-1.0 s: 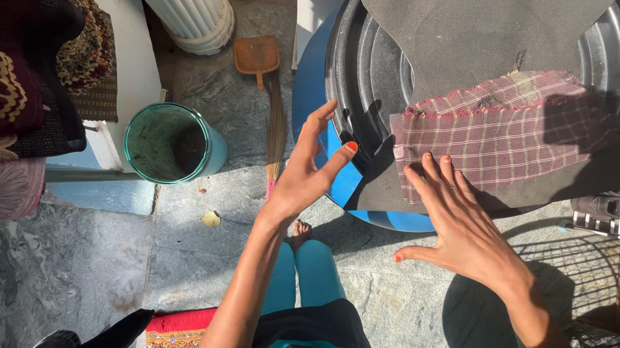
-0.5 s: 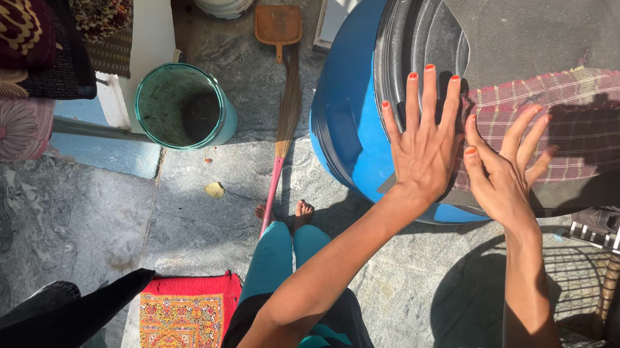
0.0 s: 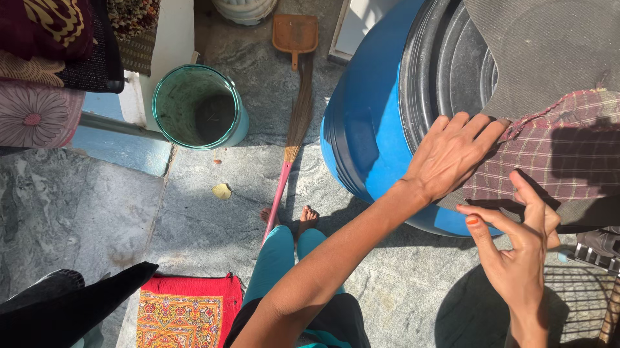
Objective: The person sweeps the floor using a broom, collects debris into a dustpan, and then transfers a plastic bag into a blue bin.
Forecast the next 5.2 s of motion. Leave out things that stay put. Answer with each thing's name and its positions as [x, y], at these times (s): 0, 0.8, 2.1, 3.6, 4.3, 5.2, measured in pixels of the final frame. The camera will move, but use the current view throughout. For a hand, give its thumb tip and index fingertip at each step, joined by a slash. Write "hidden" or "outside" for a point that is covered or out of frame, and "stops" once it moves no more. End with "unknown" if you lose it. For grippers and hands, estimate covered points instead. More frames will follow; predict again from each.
grass broom with pink handle: [290, 155] [290, 155] [291, 144] [308, 47] [286, 100] [328, 86]
orange plastic dustpan: [294, 36] [294, 36] [294, 36] [294, 36] [294, 36] [279, 122]
left hand: [480, 146]/[497, 127] [452, 154]/[442, 90] [279, 238]/[274, 240] [255, 161]/[257, 164] [255, 151]/[250, 151] [292, 156]/[276, 149]
right hand: [469, 217]/[469, 204] [486, 170]/[478, 185] [310, 197]/[314, 185] [299, 104]/[308, 92] [297, 151]/[307, 139] [307, 100]/[312, 96]

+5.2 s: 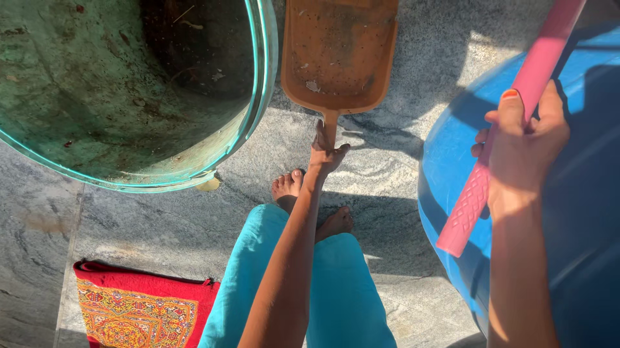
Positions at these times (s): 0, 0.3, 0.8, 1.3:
grass broom with pink handle: [557, 29] [466, 44] outside outside
orange plastic dustpan: [339, 53] [342, 59] [354, 180] hidden
left hand: [349, 146]/[318, 118] [340, 151]/[331, 135] [300, 237]/[293, 211] [290, 305]/[278, 262]
right hand: [505, 97]/[520, 79] [418, 191]/[436, 166] [544, 191]/[573, 166] outside

